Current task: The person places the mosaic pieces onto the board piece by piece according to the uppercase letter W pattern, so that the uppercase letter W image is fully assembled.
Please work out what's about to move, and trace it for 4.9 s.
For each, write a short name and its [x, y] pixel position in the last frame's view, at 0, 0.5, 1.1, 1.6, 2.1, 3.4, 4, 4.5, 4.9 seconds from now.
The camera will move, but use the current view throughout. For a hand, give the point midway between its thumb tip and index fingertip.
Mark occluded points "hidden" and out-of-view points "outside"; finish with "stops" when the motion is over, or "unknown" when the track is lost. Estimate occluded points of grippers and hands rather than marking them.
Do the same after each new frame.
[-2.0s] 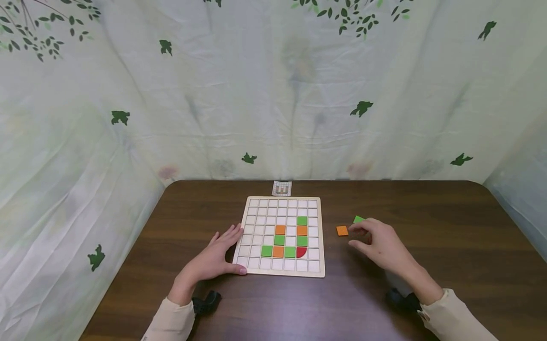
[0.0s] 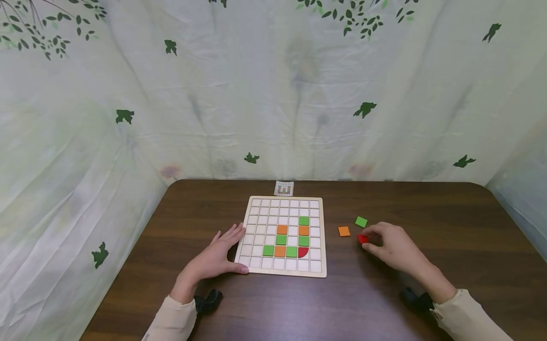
red quarter-circle tile: [363, 240] [339, 242] [304, 247] [279, 248] [262, 250] stops
right hand: [353, 241] [330, 245] [296, 250] [270, 250] [253, 251] [250, 250] [251, 250] [253, 249] [269, 240]

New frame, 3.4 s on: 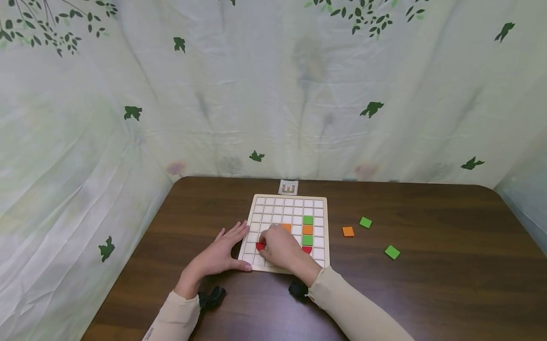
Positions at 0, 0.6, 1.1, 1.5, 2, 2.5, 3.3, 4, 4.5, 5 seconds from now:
green square tile: [366, 223] [366, 223] [366, 223] [366, 223] [366, 223] [366, 223] [365, 222] [365, 220] [348, 220] [326, 223]
right hand: [253, 247] [254, 247] [257, 247] [273, 238] [317, 225] [341, 224] [357, 222] [357, 222] [341, 222] [320, 225]

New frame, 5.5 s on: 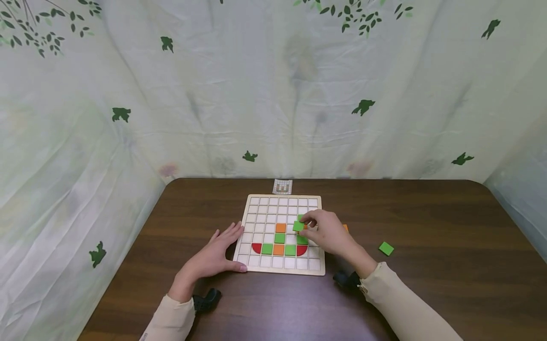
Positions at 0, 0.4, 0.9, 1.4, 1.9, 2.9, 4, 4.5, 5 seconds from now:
green square tile: [298, 226] [286, 229] [271, 232] [261, 234] [258, 237] stops
right hand: [291, 228] [279, 232] [264, 234] [253, 236] [250, 238] [255, 233] [319, 221] [331, 222] [334, 227]

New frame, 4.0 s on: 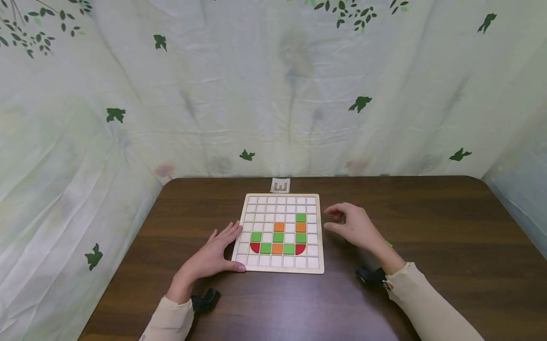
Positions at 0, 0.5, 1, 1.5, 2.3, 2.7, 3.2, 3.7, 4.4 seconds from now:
orange square tile: [341, 227] [341, 227] [340, 227] [340, 227] [340, 226] [334, 223] [316, 221] [296, 222] [279, 224]
right hand: [317, 219] [329, 220] [332, 225] [333, 227] [334, 226] [327, 223] [310, 223] [289, 224] [272, 225]

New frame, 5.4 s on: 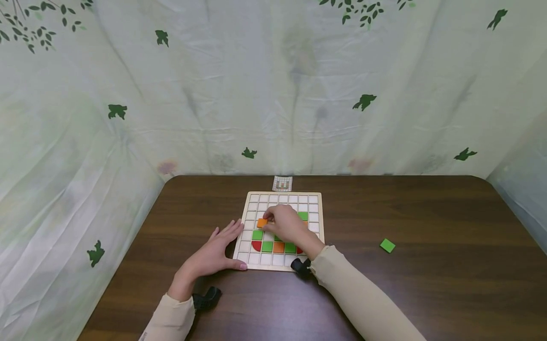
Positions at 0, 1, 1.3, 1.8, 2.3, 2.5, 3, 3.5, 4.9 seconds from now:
right hand: [254, 224] [250, 224] [252, 223] [270, 220] [301, 222] [316, 225] [353, 234] [375, 239] [380, 245]

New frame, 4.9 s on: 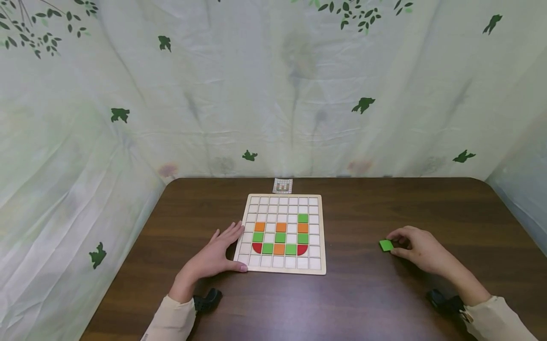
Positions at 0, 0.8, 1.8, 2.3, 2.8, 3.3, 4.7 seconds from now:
green square tile: [386, 245] [370, 241] [333, 230] [312, 223] [294, 216] [275, 215] [260, 217]
right hand: [380, 247] [363, 241] [327, 232] [307, 225] [288, 217] [268, 216] [255, 217]

